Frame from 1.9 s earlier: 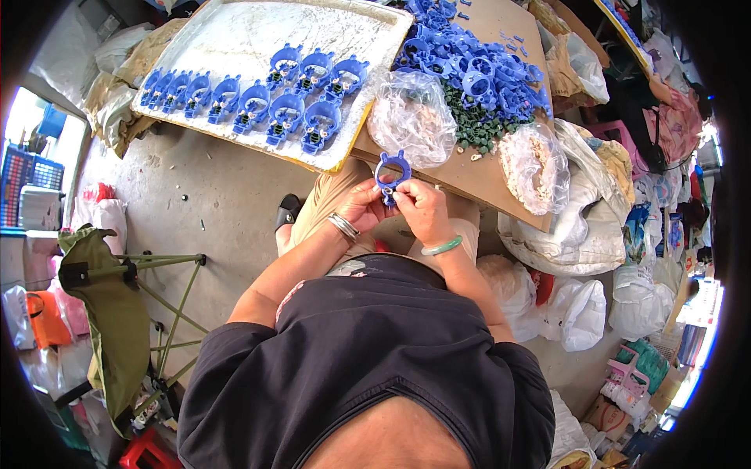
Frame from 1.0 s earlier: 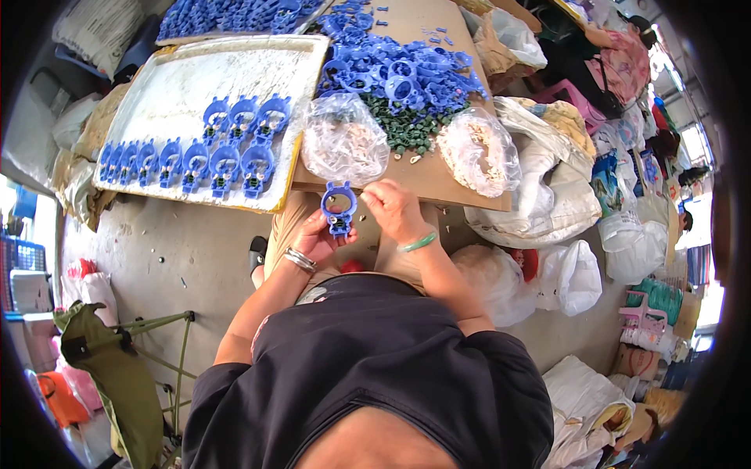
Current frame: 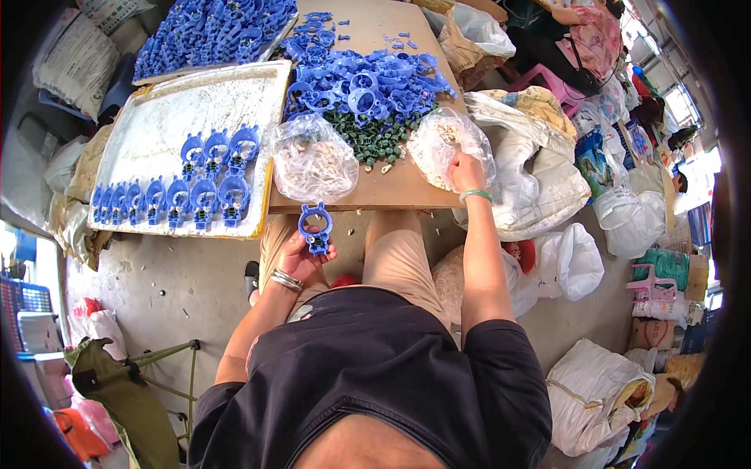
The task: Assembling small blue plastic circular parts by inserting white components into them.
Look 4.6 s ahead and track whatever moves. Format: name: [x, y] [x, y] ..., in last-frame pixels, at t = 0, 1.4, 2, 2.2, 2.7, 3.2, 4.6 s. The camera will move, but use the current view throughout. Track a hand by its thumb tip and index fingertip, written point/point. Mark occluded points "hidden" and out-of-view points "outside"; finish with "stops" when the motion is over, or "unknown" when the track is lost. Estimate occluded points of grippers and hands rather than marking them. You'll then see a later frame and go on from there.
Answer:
blue plastic ring housing: [315, 225] [318, 225] [324, 227] [320, 224] [330, 231] [341, 225] [337, 234]
left hand: [300, 237]/[315, 228] [306, 240]/[321, 219] [312, 242]/[323, 221] [308, 237]/[322, 220] [311, 234]/[330, 235] [324, 243]/[322, 226] [315, 240]/[330, 240]
right hand: [451, 167]/[453, 165] [336, 231]/[340, 233] [332, 231]/[337, 230] [331, 230]/[337, 226] [341, 218]/[336, 205] [354, 212]/[348, 205] [346, 224]/[347, 215]

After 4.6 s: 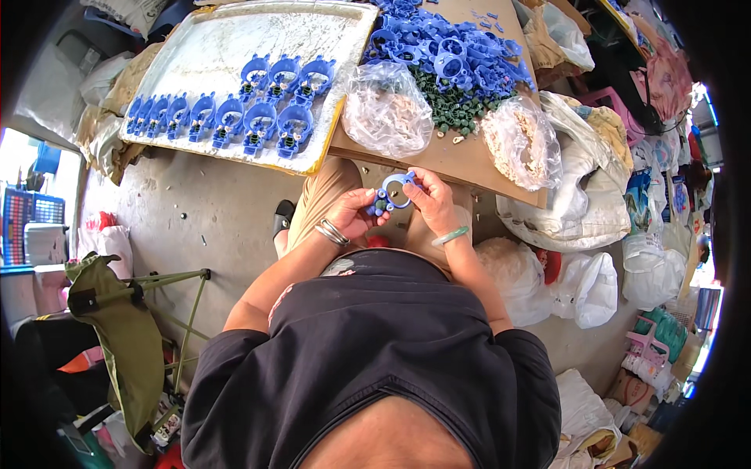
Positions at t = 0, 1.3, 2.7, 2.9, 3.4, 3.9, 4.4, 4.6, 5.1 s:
blue plastic ring housing: [394, 192] [386, 188] [382, 186] stops
left hand: [370, 192]/[385, 196] [366, 192]/[372, 195] [363, 190]/[370, 193] [364, 186]/[370, 191] stops
right hand: [408, 185]/[409, 175] [451, 131]/[451, 118] [455, 108]/[455, 103] [461, 108]/[461, 102] [470, 137]/[469, 131] [478, 142]/[478, 133] [450, 104]/[450, 95] [443, 98]/[443, 88] [457, 96]/[454, 92]

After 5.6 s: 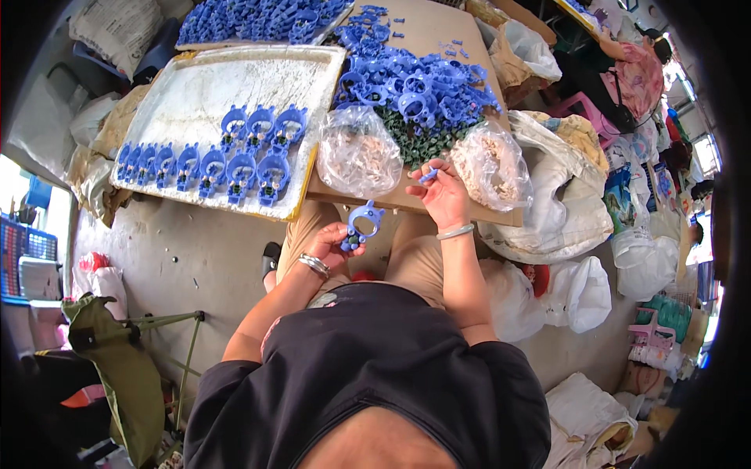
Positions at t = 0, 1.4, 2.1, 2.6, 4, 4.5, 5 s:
small blue plastic lever: [428, 176] [367, 235] [368, 231] [370, 233] [358, 222] stops
small blue plastic lever: hidden hidden hidden hidden [428, 192] [427, 194] [385, 223]
right hand: [441, 172]/[434, 163] [373, 235]/[365, 225] [371, 236]/[373, 224] [369, 239]/[372, 226] [439, 195]/[439, 195] [424, 200]/[427, 190] [393, 222]/[387, 215]

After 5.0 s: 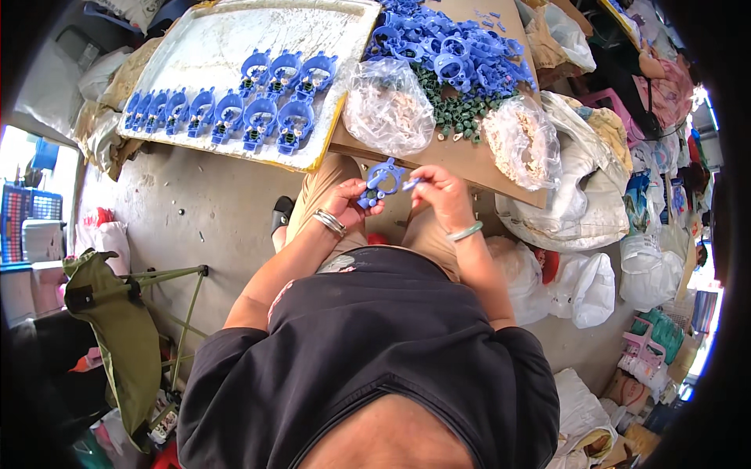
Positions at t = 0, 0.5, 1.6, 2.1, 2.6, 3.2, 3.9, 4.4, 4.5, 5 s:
blue plastic ring housing: [383, 182] [385, 179] [388, 187] [397, 193] [270, 82] [237, 66] [231, 68] stops
blue plastic ring housing: hidden hidden hidden hidden hidden hidden [455, 69] [448, 69] [447, 69] [476, 100]
small blue plastic lever: [411, 184] [394, 194] [394, 195] hidden hidden hidden hidden hidden hidden hidden
left hand: [361, 183]/[367, 185] [364, 183]/[369, 184] [371, 189]/[373, 191] [377, 195]/[384, 197] [261, 108]/[266, 99] [231, 75]/[234, 73] [229, 82]/[225, 62] [293, 154]/[290, 137] [305, 177]/[304, 161] [317, 155]/[320, 139]
right hand: [419, 184]/[413, 177] [397, 199]/[393, 190] [399, 202]/[402, 187] [388, 201]/[408, 161] [458, 178]/[465, 159] [450, 183]/[457, 167] [451, 172]/[457, 155] [429, 77]/[438, 64] [426, 79]/[430, 65] [515, 113]/[497, 102]

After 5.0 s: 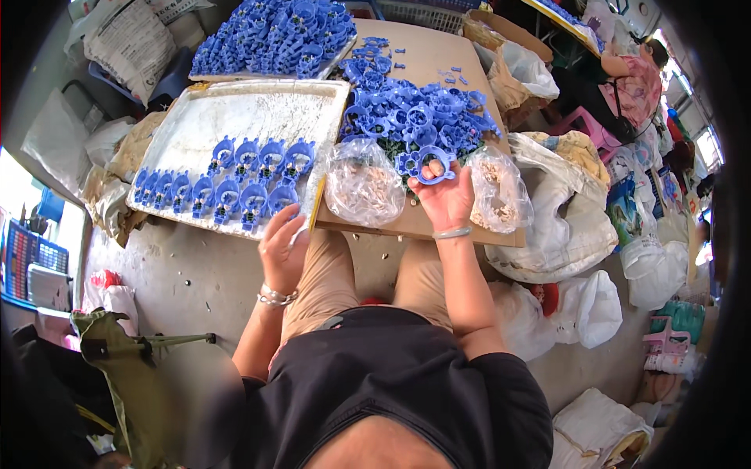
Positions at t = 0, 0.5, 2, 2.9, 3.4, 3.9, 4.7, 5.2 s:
blue plastic ring housing: [431, 166] [408, 246] [376, 264] [375, 225] [371, 206] [367, 209] [374, 214] [374, 216]
small dark green plastic insert: hidden hidden hidden [426, 181] [379, 222] [375, 224] [377, 229] [374, 234]
left hand: [303, 233]/[303, 219] [377, 239]/[399, 251] [364, 259]/[374, 264] [361, 234]/[377, 226] [362, 224]/[371, 206] [360, 226]/[367, 211] [363, 228]/[373, 215] [362, 224]/[375, 215]
right hand: [471, 168]/[453, 162] [425, 219]/[409, 218] [410, 164]/[406, 162] [433, 178]/[432, 178] [390, 221]/[390, 221] [387, 228]/[387, 219] [387, 233]/[387, 228] [381, 235]/[380, 230]

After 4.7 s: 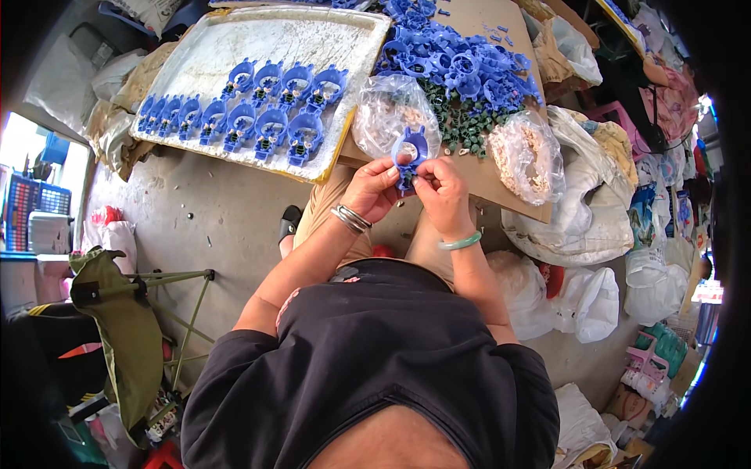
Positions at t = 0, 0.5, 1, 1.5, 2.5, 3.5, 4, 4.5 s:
blue plastic ring housing: [410, 156] [411, 158] [409, 155] [420, 177] stops
small dark green plastic insert: [407, 174] [404, 178] [402, 174] [406, 191] hidden [401, 184] [399, 178] hidden
left hand: [393, 170]/[405, 158] [392, 166]/[407, 158] [389, 158]/[408, 156] [398, 169]/[413, 171] [409, 206]/[412, 190] [409, 204]/[405, 170] [406, 202]/[406, 185] [403, 201]/[405, 181]
right hand: [418, 180]/[419, 174] [413, 180]/[413, 175] [433, 170]/[432, 165] [441, 162]/[444, 142] [432, 171]/[429, 164] [439, 172]/[434, 159] [436, 174]/[434, 160] [433, 175]/[430, 161]

